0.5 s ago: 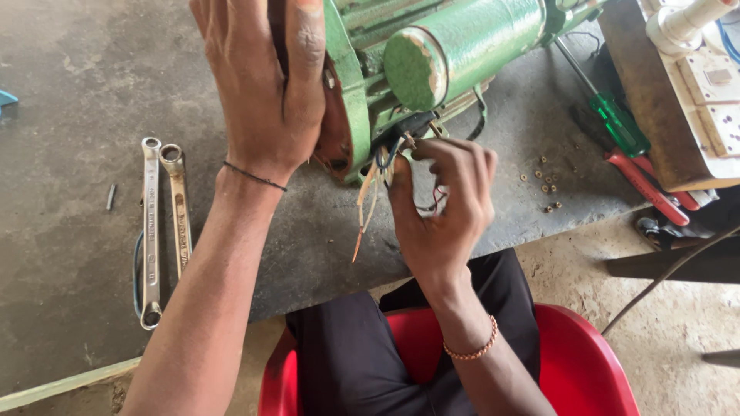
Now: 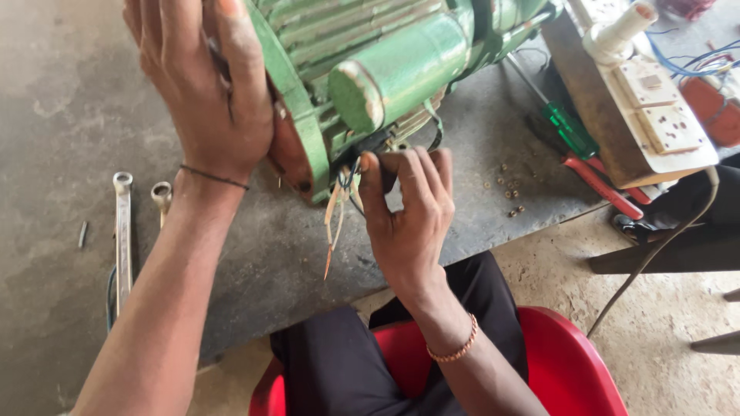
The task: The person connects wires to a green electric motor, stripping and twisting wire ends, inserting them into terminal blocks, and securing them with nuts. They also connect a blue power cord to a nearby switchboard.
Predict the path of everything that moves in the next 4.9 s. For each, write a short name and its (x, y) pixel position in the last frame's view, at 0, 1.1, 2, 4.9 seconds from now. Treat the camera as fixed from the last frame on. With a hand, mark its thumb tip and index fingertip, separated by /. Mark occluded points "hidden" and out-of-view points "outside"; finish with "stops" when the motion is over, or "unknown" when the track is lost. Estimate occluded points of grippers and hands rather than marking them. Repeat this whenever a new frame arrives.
red plastic chair: (445, 370) (445, 370) (445, 370) (468, 370)
left hand: (232, 6)/outside (222, 4)/(238, 12) (218, 5)/(235, 17) unknown
right hand: (367, 156)/(378, 161) (357, 170)/(367, 170) (350, 169)/(360, 171) (497, 393)/(510, 331)

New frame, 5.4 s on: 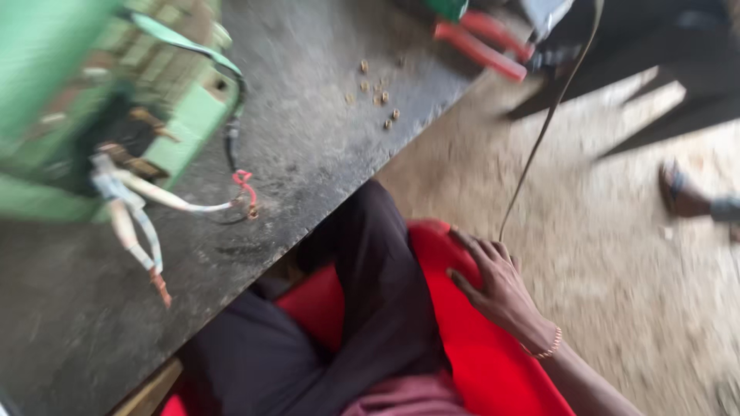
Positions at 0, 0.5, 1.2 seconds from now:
red-handled pliers: (468, 35) (474, 30) outside
bunch of white motor lead wires: (133, 208) (133, 208) (178, 186)
red plastic chair: (387, 335) (330, 364) (330, 364)
right hand: (457, 267)/(461, 226) (472, 57)/(480, 20) outside

